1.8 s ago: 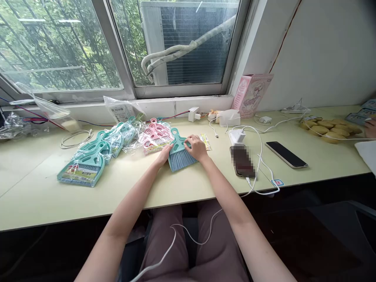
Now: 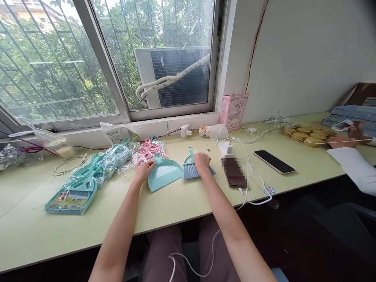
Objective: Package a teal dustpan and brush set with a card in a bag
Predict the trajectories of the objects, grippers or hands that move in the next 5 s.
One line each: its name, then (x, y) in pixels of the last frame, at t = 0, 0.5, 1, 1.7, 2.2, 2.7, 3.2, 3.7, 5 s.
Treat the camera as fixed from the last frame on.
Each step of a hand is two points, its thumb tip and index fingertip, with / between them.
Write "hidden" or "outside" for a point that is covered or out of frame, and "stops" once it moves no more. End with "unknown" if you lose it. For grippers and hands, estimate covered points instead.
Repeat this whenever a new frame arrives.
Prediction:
teal dustpan: (164, 173) (165, 174) (155, 163) (166, 171) (177, 173) (179, 175) (178, 169) (170, 161) (162, 158)
teal hand brush: (194, 165) (194, 168) (186, 166) (180, 166) (177, 171) (178, 172) (175, 170) (168, 163) (161, 160)
colorful printed card: (198, 158) (198, 158) (198, 158) (198, 158) (198, 158) (198, 158) (194, 159) (190, 160) (186, 153)
left hand: (156, 163)/(156, 165) (156, 165)/(155, 166) (146, 154)/(144, 157) (165, 161)/(166, 157) (172, 165)/(173, 160) (173, 164)/(175, 165) (169, 162)/(170, 162) (163, 162)/(160, 156) (157, 160)/(147, 154)
right hand: (197, 154)/(196, 158) (199, 159)/(196, 159) (185, 155)/(187, 153) (180, 154)/(183, 154) (179, 157)/(180, 152) (176, 161)/(179, 162) (187, 152)/(186, 155) (193, 163)/(192, 156) (187, 156)/(187, 153)

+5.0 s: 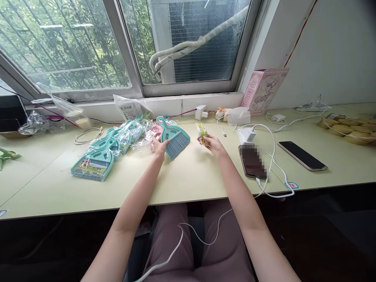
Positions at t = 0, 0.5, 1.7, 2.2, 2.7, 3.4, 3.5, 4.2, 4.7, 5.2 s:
teal dustpan: (175, 139) (178, 144) (182, 145) (182, 140) (183, 140) (183, 137) stops
teal hand brush: (174, 140) (177, 145) (178, 143) (179, 138) (180, 138) (182, 137) stops
colorful printed card: (202, 136) (198, 135) (185, 145) (185, 144) (187, 145) (189, 145) (189, 144) stops
left hand: (170, 140)/(160, 133) (176, 143)/(173, 140) (178, 149)/(176, 144) (178, 143)/(174, 136) (182, 145)/(177, 136) (181, 146)/(177, 134) (181, 146)/(176, 133) (182, 146)/(178, 133) (181, 146)/(178, 134) (179, 148)/(179, 135)
right hand: (202, 139)/(202, 135) (198, 137)/(198, 138) (186, 147)/(186, 148) (186, 148)/(185, 150) (187, 148)/(187, 151) (191, 146)/(192, 153) (191, 145)/(193, 152) (196, 139)/(195, 141) (193, 141)/(194, 139) (194, 142)/(194, 141)

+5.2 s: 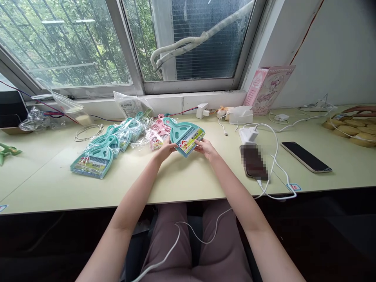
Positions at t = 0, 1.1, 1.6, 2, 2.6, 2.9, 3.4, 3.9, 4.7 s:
left hand: (179, 147)/(179, 133) (183, 147)/(182, 135) (183, 148)/(182, 136) (184, 149)/(182, 135) (183, 149)/(182, 135) (183, 150)/(182, 135) (183, 150)/(182, 135) (183, 149)/(182, 134) (175, 134)/(176, 132)

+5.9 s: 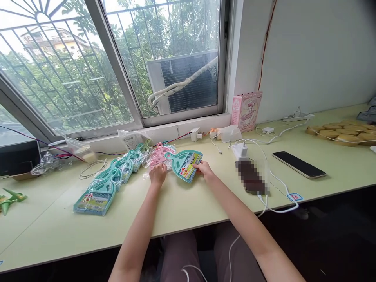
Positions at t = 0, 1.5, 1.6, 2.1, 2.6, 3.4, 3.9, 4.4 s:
clear plastic bag: (154, 164) (153, 164) (152, 164) (154, 163) (152, 164) (159, 158) (163, 154) (162, 155)
left hand: (163, 165)/(166, 168) (166, 170)/(163, 169) (164, 170)/(163, 169) (161, 169)/(162, 167) (158, 167)/(159, 166) (163, 165)/(166, 163) (170, 163)/(169, 160) (169, 164)/(170, 164)

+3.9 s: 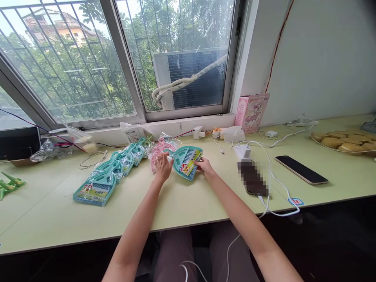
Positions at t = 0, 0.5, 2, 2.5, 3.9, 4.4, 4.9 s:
teal dustpan: (186, 161) (183, 164) (182, 160) (181, 163) (188, 152) stops
teal hand brush: (184, 159) (181, 162) (180, 158) (179, 161) (186, 151) stops
clear plastic bag: (165, 149) (164, 150) (164, 151) (164, 152) (169, 133) (171, 131) (167, 130)
left hand: (172, 159)/(170, 156) (171, 160)/(172, 160) (173, 157)/(171, 152) (172, 157)/(175, 157) (167, 150)/(168, 151) (167, 156)/(164, 153) (167, 157)/(166, 153)
right hand: (193, 162)/(195, 159) (189, 164)/(190, 161) (187, 161)/(189, 158) (185, 163)/(187, 159) (194, 157)/(197, 155) stops

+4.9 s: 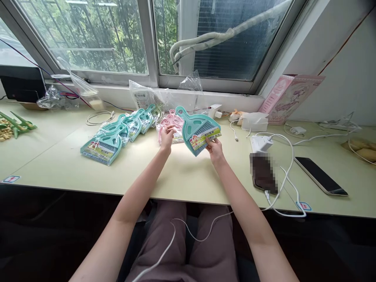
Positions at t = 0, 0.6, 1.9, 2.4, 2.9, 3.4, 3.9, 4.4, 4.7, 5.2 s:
teal dustpan: (199, 132) (201, 130) (208, 125) (182, 140) (191, 132) (201, 127) (201, 128) (205, 131) (214, 129) (199, 134)
teal hand brush: (197, 129) (199, 127) (207, 123) (179, 137) (189, 129) (200, 125) (199, 125) (203, 129) (212, 127) (196, 131)
colorful printed card: (205, 138) (206, 137) (212, 134) (191, 145) (198, 139) (205, 136) (204, 136) (207, 140) (215, 139) (203, 143)
clear plastic bag: (182, 99) (190, 98) (190, 110) (189, 114) (186, 119) (201, 118) (202, 118) (206, 125) (214, 124) (198, 128)
left hand: (176, 131)/(175, 126) (180, 130)/(181, 127) (184, 132)/(180, 121) unknown
right hand: (204, 136)/(207, 135) (206, 136)/(209, 134) (212, 133)/(213, 132) (192, 143)/(192, 140) (199, 138)/(200, 136) (203, 136)/(207, 134) (207, 134)/(207, 134) (215, 133)/(213, 133) (222, 135)/(220, 133) (211, 134)/(210, 134)

